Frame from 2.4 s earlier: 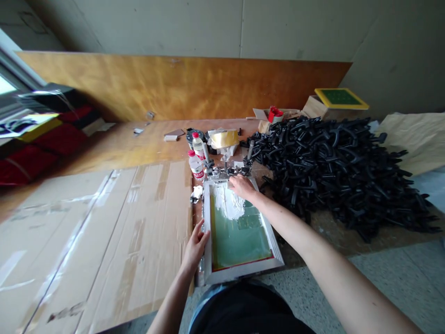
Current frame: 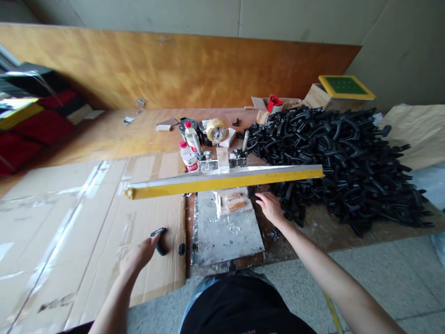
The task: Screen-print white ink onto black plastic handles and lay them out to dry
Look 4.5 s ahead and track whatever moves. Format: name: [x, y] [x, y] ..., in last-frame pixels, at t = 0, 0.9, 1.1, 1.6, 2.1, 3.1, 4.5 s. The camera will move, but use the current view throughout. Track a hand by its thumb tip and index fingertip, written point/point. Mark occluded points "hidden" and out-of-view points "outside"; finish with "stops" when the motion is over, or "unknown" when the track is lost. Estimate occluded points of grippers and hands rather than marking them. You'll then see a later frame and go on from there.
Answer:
screen printing frame with green mesh: [225, 178] [234, 189] [235, 179] [237, 185] [234, 214] [232, 220] [217, 176]
small wooden squeegee: [223, 158] [223, 158] [223, 158] [223, 158] [223, 158] [222, 204] [221, 169]
black plastic handle: hidden hidden [222, 202] [224, 208] hidden hidden [148, 249]
left hand: [165, 235]/[162, 240] [170, 190]/[185, 186] [172, 184]/[184, 179] [176, 189]/[183, 181] [181, 208]/[191, 205] [198, 221]/[196, 213] [148, 249]/[149, 262]

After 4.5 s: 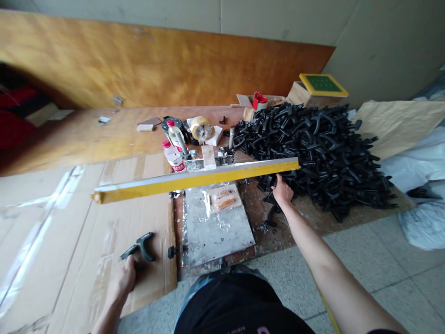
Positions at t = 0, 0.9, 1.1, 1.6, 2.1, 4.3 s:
screen printing frame with green mesh: [205, 174] [222, 213] [222, 220] [222, 217] stops
small wooden squeegee: [209, 156] [209, 156] [209, 156] [208, 202] [205, 177] [211, 164]
black plastic handle: [275, 182] hidden hidden hidden hidden [122, 264]
left hand: [134, 256]/[135, 269] [162, 211]/[176, 207] [184, 226]/[181, 215] [188, 225]/[185, 217] [184, 224]/[179, 214] [164, 217]/[178, 213]

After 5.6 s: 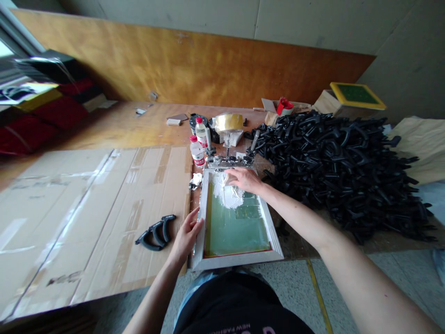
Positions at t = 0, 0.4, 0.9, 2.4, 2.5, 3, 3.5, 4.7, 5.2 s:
screen printing frame with green mesh: [235, 216] [241, 179] [224, 173] [238, 208] [236, 215] [233, 214] [235, 214] [234, 172] [234, 172]
small wooden squeegee: [229, 178] [236, 159] [236, 159] [236, 159] [236, 159] [233, 198] [231, 185] [232, 154] [232, 154]
black plastic handle: hidden [236, 198] [212, 223] [144, 244] stops
black plastic handle: hidden hidden hidden hidden hidden hidden hidden [135, 263] [135, 254]
black plastic handle: hidden hidden hidden hidden hidden hidden hidden [289, 194] [237, 196]
left hand: [204, 218]/[200, 209] [183, 177]/[194, 170] [216, 223]/[219, 227] [188, 197]/[199, 196] [200, 213]/[200, 205] [204, 219]/[202, 212] [205, 217]/[201, 209] [142, 261]/[152, 263] [170, 206]/[174, 209]
right hand: [230, 184]/[226, 175] [259, 176]/[259, 173] [220, 235]/[221, 237] [264, 177]/[259, 173] [257, 170]/[255, 160] [238, 199]/[236, 202] [232, 192]/[229, 189] [291, 192]/[294, 190] [242, 200]/[237, 197]

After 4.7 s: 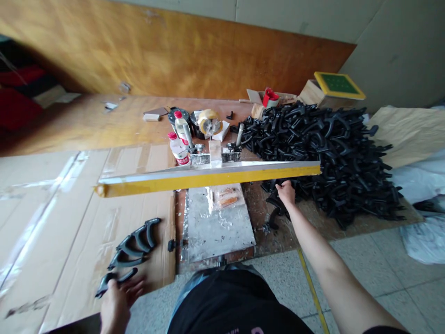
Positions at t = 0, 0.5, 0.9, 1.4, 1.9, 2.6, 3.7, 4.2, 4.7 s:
screen printing frame with green mesh: [212, 174] [212, 174] [218, 196] [222, 213] [223, 213] hidden [224, 171] [224, 168] [224, 215]
small wooden squeegee: [215, 151] [215, 151] [215, 151] [217, 176] [214, 199] [210, 156] stops
black plastic handle: [113, 279] [111, 270] stops
black plastic handle: [277, 187] [224, 195] hidden hidden hidden [223, 196] hidden [103, 284] [103, 284]
black plastic handle: hidden hidden hidden hidden hidden hidden [269, 186] [222, 196] hidden
left hand: [123, 274]/[135, 275] [147, 214]/[153, 217] unknown
right hand: [279, 185]/[282, 184] [230, 199]/[224, 196] [232, 194]/[229, 188] [218, 180]/[215, 178] [225, 197]/[220, 200] [243, 173]/[243, 171] [265, 186]/[265, 183] [228, 198]/[224, 193] unknown

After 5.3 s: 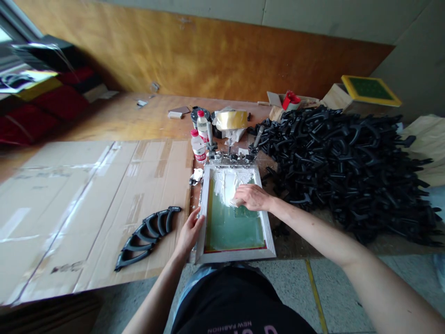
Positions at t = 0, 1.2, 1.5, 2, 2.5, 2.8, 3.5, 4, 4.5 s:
screen printing frame with green mesh: [234, 212] [235, 157] stops
small wooden squeegee: [236, 197] [234, 148] stops
black plastic handle: [153, 227] [153, 227] [153, 227] [143, 232] [144, 232] [139, 227] [135, 211] [139, 153] [144, 148]
black plastic handle: [143, 235] [143, 235] [143, 235] [143, 235] [143, 235] [134, 232] [127, 214] [132, 154] [136, 147]
black plastic handle: [134, 245] [134, 245] [134, 245] [134, 245] [134, 245] [120, 242] [113, 217] [123, 153] [129, 147]
black plastic handle: [126, 260] [126, 260] [126, 260] [126, 260] [126, 260] [107, 251] [100, 222] [114, 154] [122, 147]
black plastic handle: hidden [234, 194] [190, 234] [127, 276] [121, 278] [96, 261] [86, 231] [107, 157] [115, 149]
left hand: [205, 216]/[202, 209] [206, 199]/[211, 197] [190, 235]/[201, 238] [123, 273]/[140, 274] [128, 268]/[139, 274] [106, 258]/[112, 263] [129, 226]/[123, 219] [135, 161]/[129, 158] [138, 155]/[130, 148]
right hand: [239, 199]/[237, 201] [243, 199]/[240, 197] [203, 238]/[202, 236] [144, 239]/[148, 236] [141, 242]/[151, 235] [138, 241]/[139, 232] [129, 223]/[128, 218] [137, 207]/[132, 200] [140, 212]/[133, 206]

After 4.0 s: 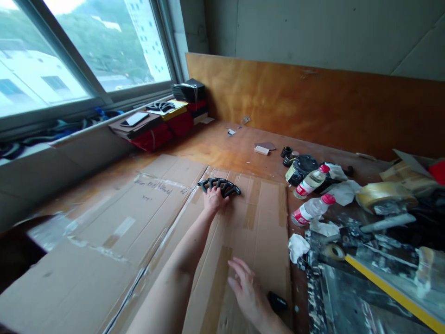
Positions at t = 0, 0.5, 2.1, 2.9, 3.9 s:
screen printing frame with green mesh: [400, 288] [400, 288] [400, 288] outside outside
small wooden squeegee: [431, 267] [431, 267] [431, 267] [431, 267] outside
black plastic handle: [204, 186] [210, 177] stops
left hand: [228, 198]/[222, 192] [232, 192]/[225, 181] outside/[269, 303] outside outside
right hand: [234, 281]/[227, 262] [236, 292]/[227, 272] outside unknown

